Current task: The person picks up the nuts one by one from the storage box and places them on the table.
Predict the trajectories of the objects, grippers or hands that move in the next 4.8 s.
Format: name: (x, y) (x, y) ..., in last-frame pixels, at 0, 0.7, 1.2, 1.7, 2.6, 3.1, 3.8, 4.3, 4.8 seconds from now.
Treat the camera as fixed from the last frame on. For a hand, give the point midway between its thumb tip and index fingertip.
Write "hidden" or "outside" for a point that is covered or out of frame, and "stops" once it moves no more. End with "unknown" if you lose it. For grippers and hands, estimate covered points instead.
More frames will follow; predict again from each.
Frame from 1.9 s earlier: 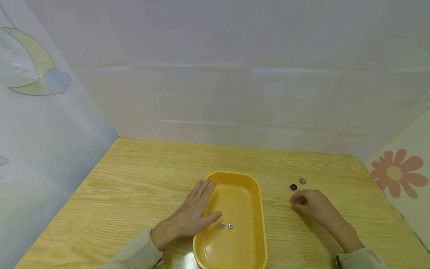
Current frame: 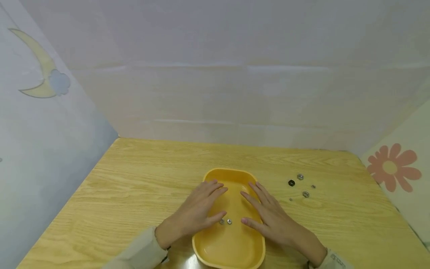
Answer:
silver hex nut: (222, 222) hidden hidden hidden (225, 219) (222, 208) (193, 187) (172, 185) (160, 189)
left hand: (231, 203) (232, 216) (230, 219) (230, 225) (230, 221) (227, 210) (198, 190) (177, 189) (165, 192)

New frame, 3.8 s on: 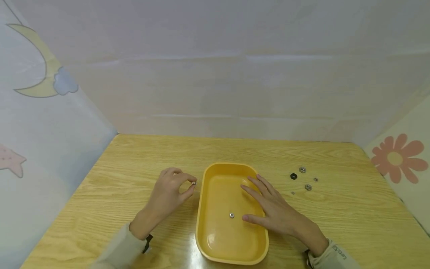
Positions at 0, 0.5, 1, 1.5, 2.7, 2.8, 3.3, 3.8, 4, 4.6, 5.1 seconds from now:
silver hex nut: (193, 183) (173, 181) (161, 185) (162, 185) hidden hidden hidden hidden (162, 186) stops
left hand: (199, 186) (179, 184) (167, 188) (167, 187) (185, 184) (187, 184) (196, 185) (204, 186) (210, 188) (225, 199) (229, 204)

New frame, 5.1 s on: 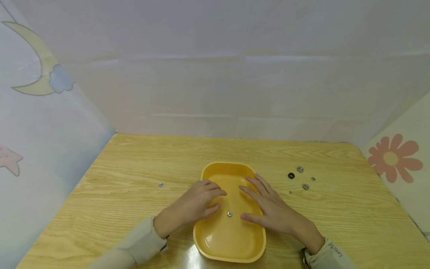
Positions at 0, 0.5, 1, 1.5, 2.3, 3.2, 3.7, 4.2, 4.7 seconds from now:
silver hex nut: (229, 214) (229, 214) (229, 214) (230, 214) (225, 214) (221, 204) (217, 193) (202, 180) (194, 175)
left hand: (227, 203) (231, 209) (232, 216) (234, 218) (231, 219) (228, 207) (223, 196) (209, 183) (200, 177)

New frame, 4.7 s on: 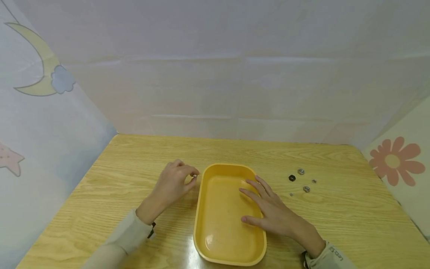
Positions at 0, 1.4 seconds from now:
left hand: (201, 178) (188, 179)

